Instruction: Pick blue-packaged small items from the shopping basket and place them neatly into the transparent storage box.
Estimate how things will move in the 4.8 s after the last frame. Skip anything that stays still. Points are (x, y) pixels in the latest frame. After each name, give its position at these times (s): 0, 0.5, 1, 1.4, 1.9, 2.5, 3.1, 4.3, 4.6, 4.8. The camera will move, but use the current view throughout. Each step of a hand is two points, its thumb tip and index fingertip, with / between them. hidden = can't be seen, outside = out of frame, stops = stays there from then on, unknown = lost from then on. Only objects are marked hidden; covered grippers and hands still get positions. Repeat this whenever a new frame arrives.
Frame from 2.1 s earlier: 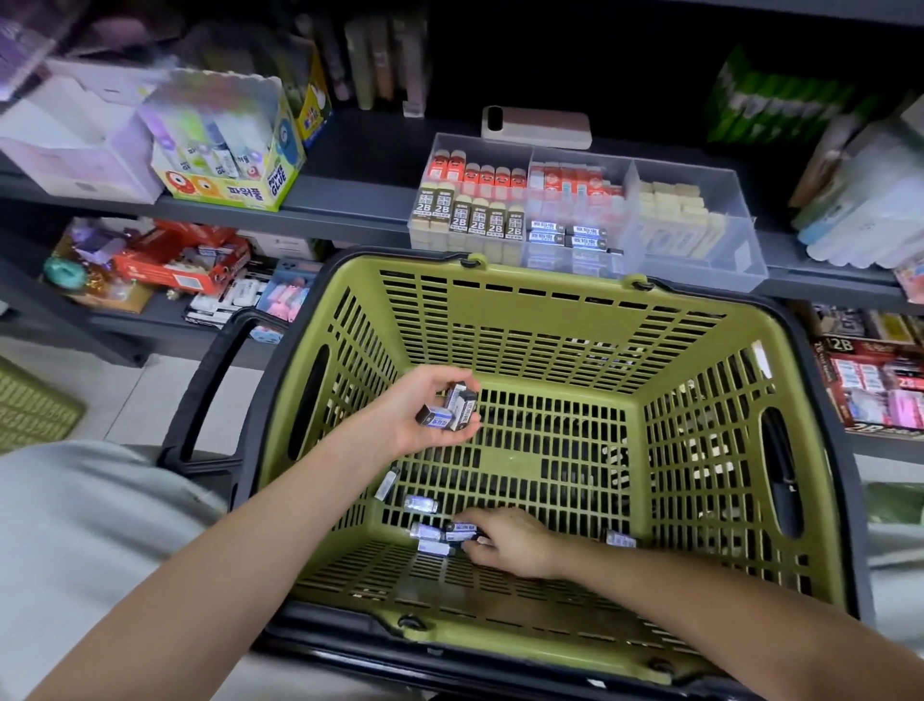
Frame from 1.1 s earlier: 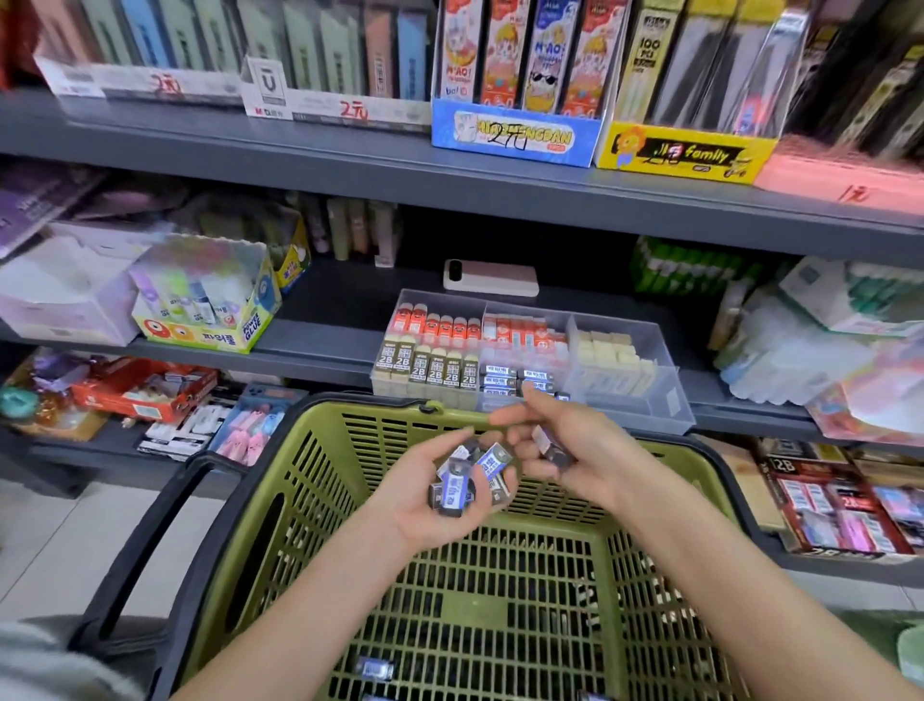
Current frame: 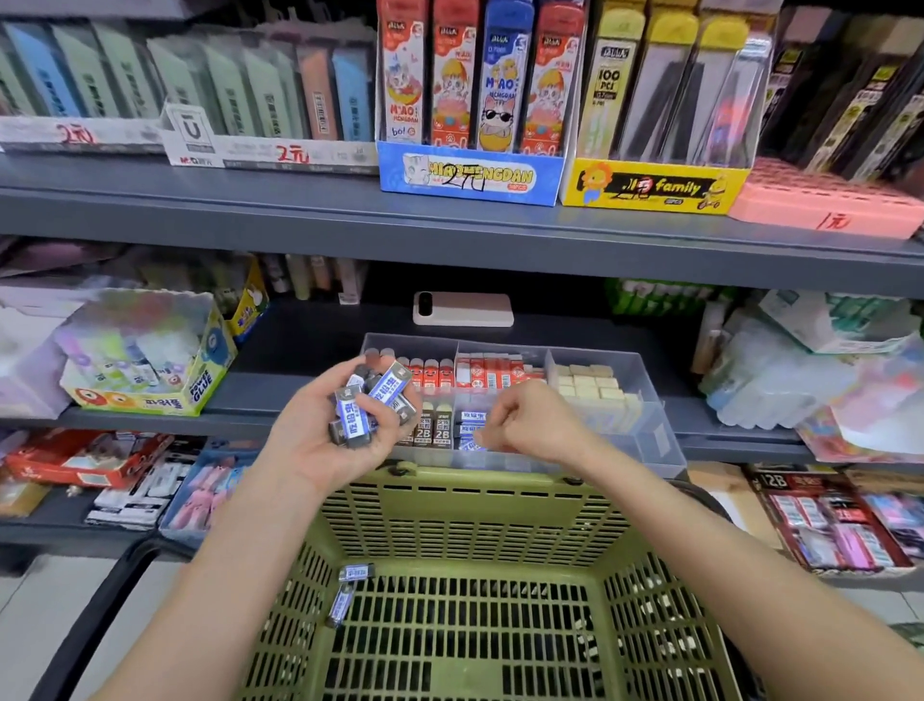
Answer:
first bunch of blue erasers: (370, 403) (401, 420) (370, 416) (392, 418) (406, 426) (394, 410) (418, 401) (405, 395) (417, 397) (435, 404)
left hand: (383, 359)/(406, 360) (407, 359)/(439, 371) (374, 353)/(399, 364) (395, 355)/(420, 373) (405, 364)/(445, 384) (392, 352)/(414, 377) (410, 353)/(431, 383) (424, 383)/(425, 386) (435, 388)/(431, 398) (467, 403)/(464, 401)
right hand: (478, 437)/(490, 443) (428, 406)/(418, 385) (501, 411)/(500, 417) (469, 386)/(469, 398) (401, 452)/(411, 420) (482, 398)/(503, 414) (424, 410)/(434, 413) (478, 391)/(496, 395) (479, 371)/(473, 378) (474, 407)/(468, 383)

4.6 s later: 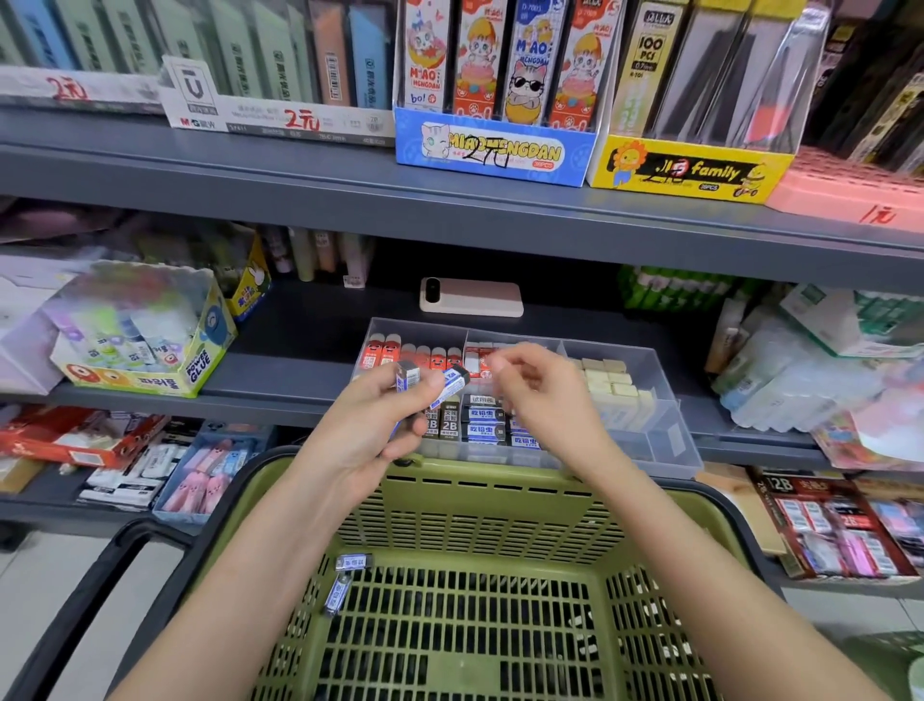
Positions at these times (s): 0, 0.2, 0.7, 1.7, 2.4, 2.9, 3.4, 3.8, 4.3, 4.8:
first bunch of blue erasers: (426, 386) (446, 395) (448, 417) (449, 421) (453, 436) (493, 424) hidden hidden hidden hidden
left hand: (445, 378)/(440, 388) (480, 395)/(475, 392) (461, 360)/(488, 392) (467, 398)/(474, 397) (447, 464)/(475, 405) (495, 440)/(490, 410) (469, 467)/(477, 436) (437, 472)/(450, 460) (455, 687)/(469, 652) (438, 691)/(453, 662)
right hand: (490, 362)/(484, 369) (486, 398)/(481, 373) (528, 403)/(550, 396) (515, 384)/(523, 413) (520, 424)/(522, 411) (494, 427)/(490, 410) (516, 409)/(522, 401) (520, 410)/(520, 400) outside/(569, 697) outside

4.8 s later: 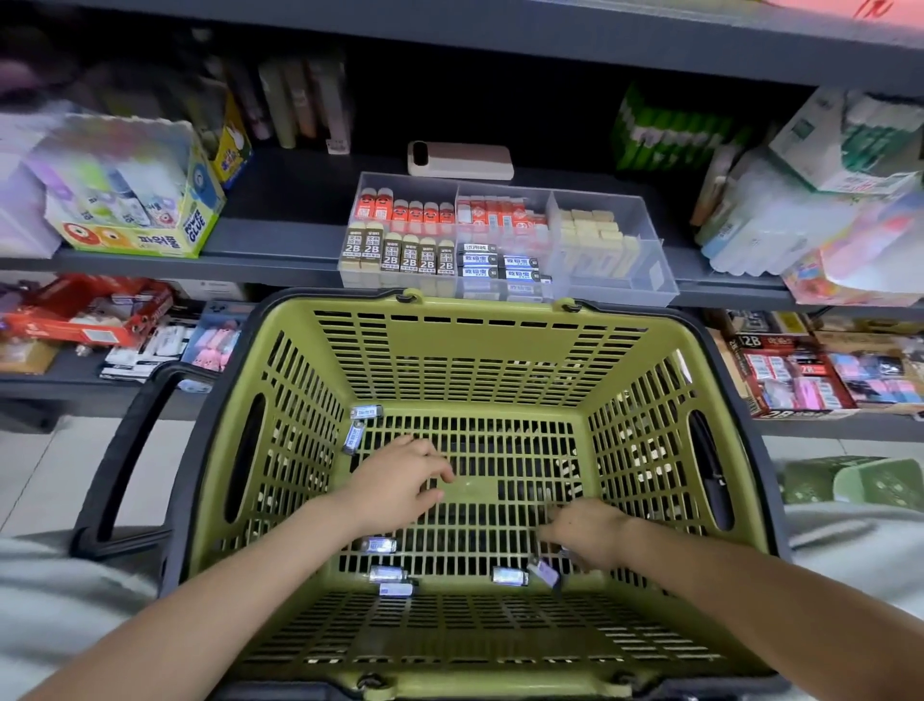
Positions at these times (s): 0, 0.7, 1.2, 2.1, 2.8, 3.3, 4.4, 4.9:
second bunch of blue erasers: hidden (413, 498) (395, 484) (326, 414) (343, 425) (375, 437) (297, 387) (306, 404)
blue-label eraser B: (367, 412) (367, 412) (367, 412) hidden hidden hidden hidden (369, 447)
blue-label eraser C: (354, 437) (354, 437) (354, 437) hidden hidden hidden (341, 468) hidden
blue-label eraser F: (396, 588) (396, 588) (396, 588) (366, 562) (406, 510) (395, 429) hidden hidden
blue-label eraser G: (510, 575) (510, 575) (494, 542) hidden hidden hidden hidden hidden
left hand: (447, 488)/(458, 471) (445, 479)/(445, 500) (424, 446)/(429, 473) (354, 362)/(369, 393) (365, 383)/(378, 399) (393, 380)/(424, 426) (310, 343)/(333, 340) (325, 350)/(339, 368)
right hand: (573, 542)/(537, 528) (495, 564)/(523, 543) (477, 527)/(486, 521) (361, 586)/(362, 531) (392, 505)/(399, 510) (346, 464)/(334, 394) (327, 484)/(336, 433) (361, 454)/(365, 450)

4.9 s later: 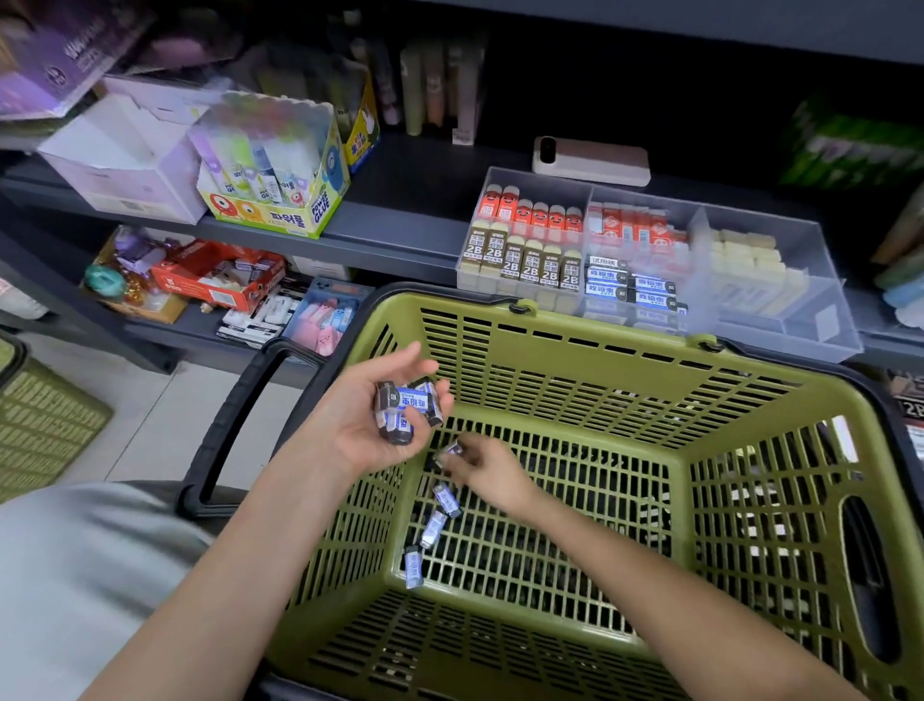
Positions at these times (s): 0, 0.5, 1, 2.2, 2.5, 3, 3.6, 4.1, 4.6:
second bunch of blue erasers: (406, 408) (428, 435) (416, 401) (498, 386) (498, 364) (489, 364) stops
pair of blue erasers: (439, 515) (439, 515) (435, 513) (638, 273) (638, 251) (644, 275) (631, 224) (636, 234) (642, 243)
left hand: (432, 354)/(444, 376) (472, 380)/(477, 422) (440, 354)/(446, 370) (550, 343)/(539, 369) (545, 322)/(539, 344) (536, 327)/(530, 347) stops
right hand: (440, 458)/(443, 453) (447, 411)/(492, 418) (429, 500)/(449, 491) (619, 278)/(641, 265) (614, 257)/(636, 243) (625, 284)/(610, 272) (610, 243)/(604, 226) (590, 266)/(617, 288) (635, 234)/(634, 209)

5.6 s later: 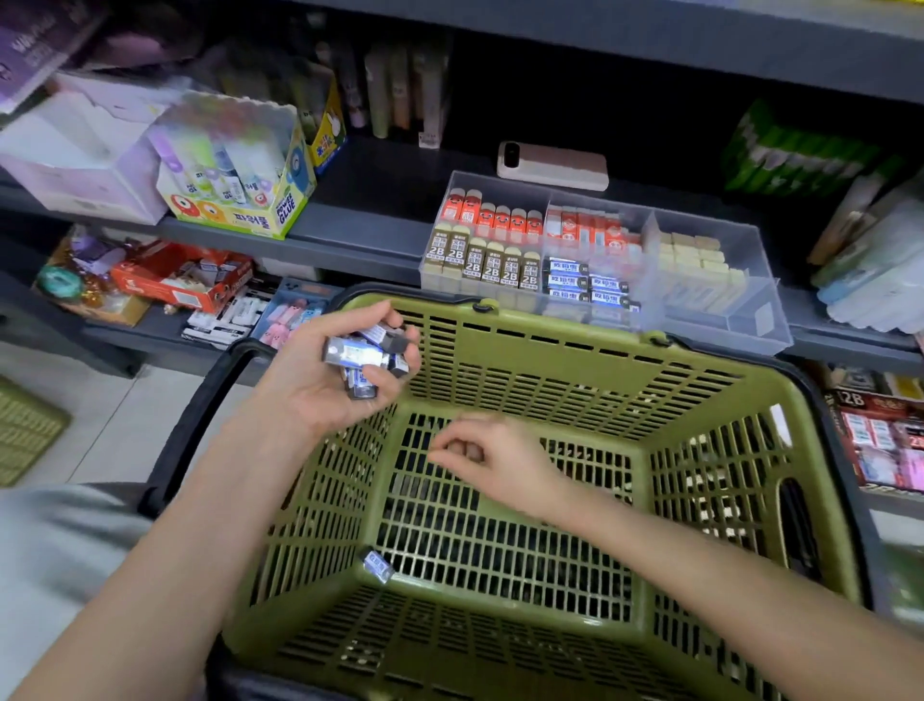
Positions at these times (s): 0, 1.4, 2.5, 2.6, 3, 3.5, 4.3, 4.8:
second bunch of blue erasers: (367, 357) (472, 307) (545, 315) (562, 323) (544, 297) (532, 297) stops
blue-label eraser A: (377, 565) (595, 250) (580, 244) stops
left hand: (401, 318)/(399, 326) (506, 258)/(504, 279) (580, 237)/(604, 293) (609, 251)/(627, 300) (584, 241)/(601, 275) (572, 242)/(586, 277) (555, 238)/(574, 268) (564, 235)/(583, 268)
right hand: (432, 450)/(431, 449) (594, 252)/(600, 242) (563, 321)/(538, 283) (570, 336)/(551, 309) (597, 281)/(628, 272) (605, 301)/(603, 304) (596, 289)/(595, 294) (596, 276)/(593, 290)

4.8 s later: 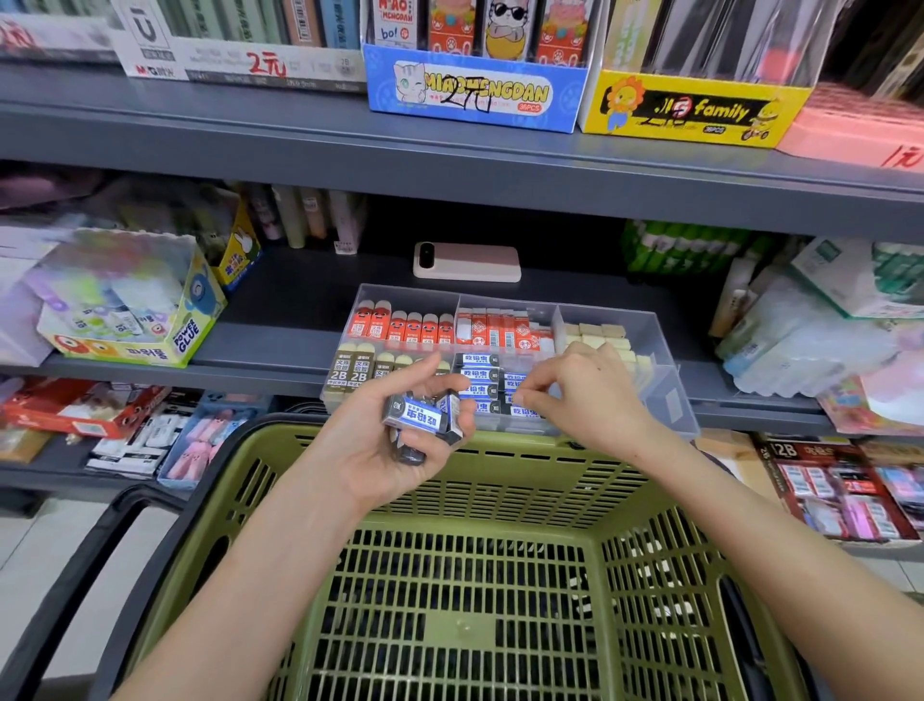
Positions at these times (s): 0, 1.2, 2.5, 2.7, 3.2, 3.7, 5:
second bunch of blue erasers: (422, 422) (412, 413) (425, 367) (416, 369) (424, 373) (467, 363) (458, 366)
left hand: (451, 362)/(478, 389) (440, 385)/(457, 380) (429, 337)/(439, 332) (430, 337)/(441, 340) (437, 342)/(443, 342) (476, 330)/(494, 336) (482, 328)/(492, 355)
right hand: (506, 379)/(507, 391) (535, 379)/(541, 360) (518, 355)/(529, 345) (535, 356)/(547, 351) (528, 362)/(533, 365) (482, 377)/(484, 346) (486, 354)/(474, 348)

